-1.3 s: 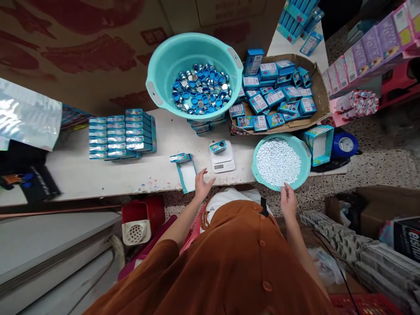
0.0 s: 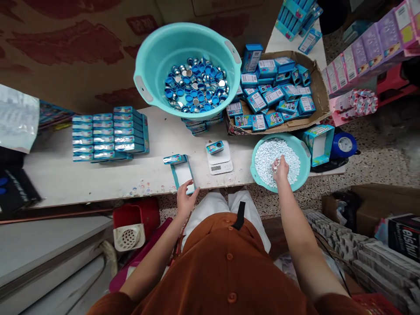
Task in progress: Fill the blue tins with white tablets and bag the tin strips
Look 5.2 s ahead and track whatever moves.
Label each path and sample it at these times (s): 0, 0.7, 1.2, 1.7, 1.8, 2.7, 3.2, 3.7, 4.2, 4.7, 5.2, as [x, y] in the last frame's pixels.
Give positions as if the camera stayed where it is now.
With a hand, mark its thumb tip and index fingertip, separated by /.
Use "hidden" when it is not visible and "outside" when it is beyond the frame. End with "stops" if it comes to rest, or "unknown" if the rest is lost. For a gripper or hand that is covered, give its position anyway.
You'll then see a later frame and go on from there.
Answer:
handful of white tablets: [277, 164] [231, 142] [222, 137] [222, 137] [222, 137] [223, 137] [218, 141] hidden hidden hidden hidden
left hand: [198, 188]/[193, 181] [186, 198]/[182, 194] [181, 205]/[178, 201] [179, 202]/[176, 199] [179, 202]/[176, 198] [180, 202]/[178, 198] [180, 202]/[177, 199] [178, 201]/[177, 198] [180, 200]/[178, 197] [183, 195]/[181, 191] [192, 186]/[189, 181]
right hand: [284, 154]/[278, 161] [236, 133]/[234, 136] [230, 122]/[225, 130] [228, 124]/[225, 135] [228, 124]/[225, 136] [230, 126]/[225, 134] [228, 127]/[220, 134] [224, 132]/[222, 135] [218, 144]/[221, 138] [262, 160]/[265, 157] [263, 164]/[263, 162]

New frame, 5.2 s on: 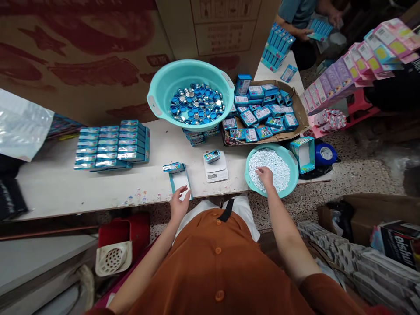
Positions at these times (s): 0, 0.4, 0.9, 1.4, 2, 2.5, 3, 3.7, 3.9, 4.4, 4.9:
left hand: [190, 191]/[187, 186] [190, 189]/[188, 185] [188, 189]/[186, 185] [185, 194]/[183, 190] [182, 199]/[180, 195] [180, 199]/[179, 195] [181, 196]/[180, 193] [189, 192]/[187, 189] [189, 194]/[187, 191] [187, 196]/[185, 193] [179, 205]/[178, 202]
right hand: [256, 170]/[256, 169] [261, 170]/[261, 169] [260, 168]/[261, 166] [222, 154]/[221, 152] [216, 151]/[214, 150] [214, 151]/[213, 151] [240, 159]/[239, 160] [253, 168]/[253, 167] [257, 168]/[257, 166] [224, 155]/[222, 153] [218, 154]/[216, 148]

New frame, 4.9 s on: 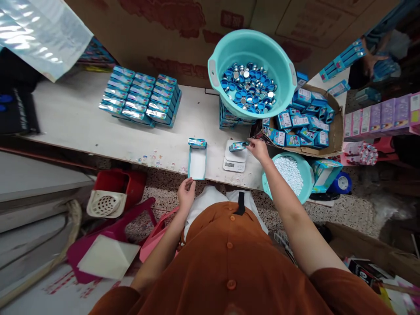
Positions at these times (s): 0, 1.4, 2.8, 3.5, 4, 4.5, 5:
small blue tin: [239, 146] [239, 146] [239, 146] [239, 146] [248, 148] [280, 170] [283, 173]
left hand: [194, 182]/[192, 178] [204, 176]/[202, 173] [206, 176]/[204, 173] [225, 167]/[220, 156] [254, 153]/[251, 145] [284, 174]/[288, 167] [287, 179]/[291, 170]
right hand: [247, 146]/[246, 140] [263, 157]/[261, 157] [273, 178]/[272, 176] [276, 180]/[274, 177] [284, 188]/[281, 185] [289, 190]/[286, 188] [288, 191]/[286, 188]

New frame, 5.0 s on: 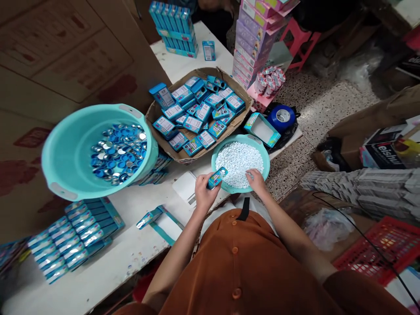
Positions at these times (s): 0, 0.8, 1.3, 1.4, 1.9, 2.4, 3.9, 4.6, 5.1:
small blue tin: [217, 178] [197, 217] [172, 213] [174, 205] [177, 190] [169, 208] [162, 221] [162, 224] [167, 209]
left hand: [219, 183]/[215, 174] [200, 220]/[193, 215] [174, 219]/[166, 214] [176, 210]/[169, 205] [179, 196]/[172, 191] [171, 213]/[161, 210] [163, 226]/[152, 225] [163, 229]/[152, 227] [168, 213]/[159, 211]
right hand: [247, 174]/[245, 172] [238, 183]/[238, 178] [235, 182]/[235, 176] [235, 181]/[234, 175] [237, 180]/[235, 174] [202, 208]/[199, 199] [203, 205]/[199, 193] [202, 205]/[199, 193] [214, 207]/[214, 195]

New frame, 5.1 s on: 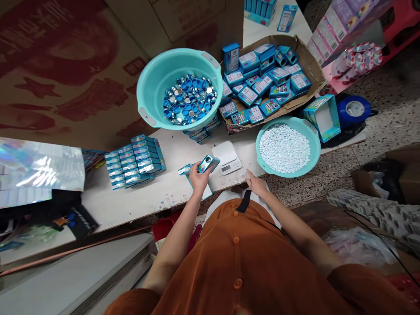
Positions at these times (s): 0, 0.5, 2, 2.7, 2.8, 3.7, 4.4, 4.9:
small blue tin: [208, 164] [215, 155] [222, 151] [222, 151] [222, 151] [248, 142] [226, 152] [220, 151]
left hand: [211, 167]/[203, 162] [218, 159]/[211, 154] [223, 179]/[209, 170] [216, 186]/[207, 179] [217, 182]/[209, 176] [251, 146]/[248, 136] [230, 153]/[224, 149] [224, 156]/[213, 144]
right hand: [247, 179]/[248, 169] [254, 179]/[255, 172] [265, 180]/[264, 176] [256, 179]/[253, 176] [257, 179]/[255, 177] [276, 177]/[271, 177] [285, 177]/[279, 179] [286, 174]/[281, 176]

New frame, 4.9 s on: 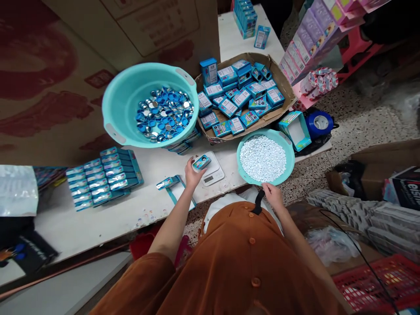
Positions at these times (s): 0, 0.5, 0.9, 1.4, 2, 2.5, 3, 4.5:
left hand: [205, 169]/[193, 157] [196, 189]/[184, 180] [192, 191]/[182, 183] [194, 192]/[185, 185] [203, 189]/[196, 184] [199, 186]/[192, 182] [202, 166]/[191, 155] [198, 178]/[187, 167]
right hand: [264, 185]/[261, 186] [264, 185]/[260, 187] [259, 189]/[256, 189] [252, 169]/[251, 166] [248, 160]/[247, 161] [202, 161]/[200, 158] [238, 167]/[237, 161] [247, 166]/[248, 163]

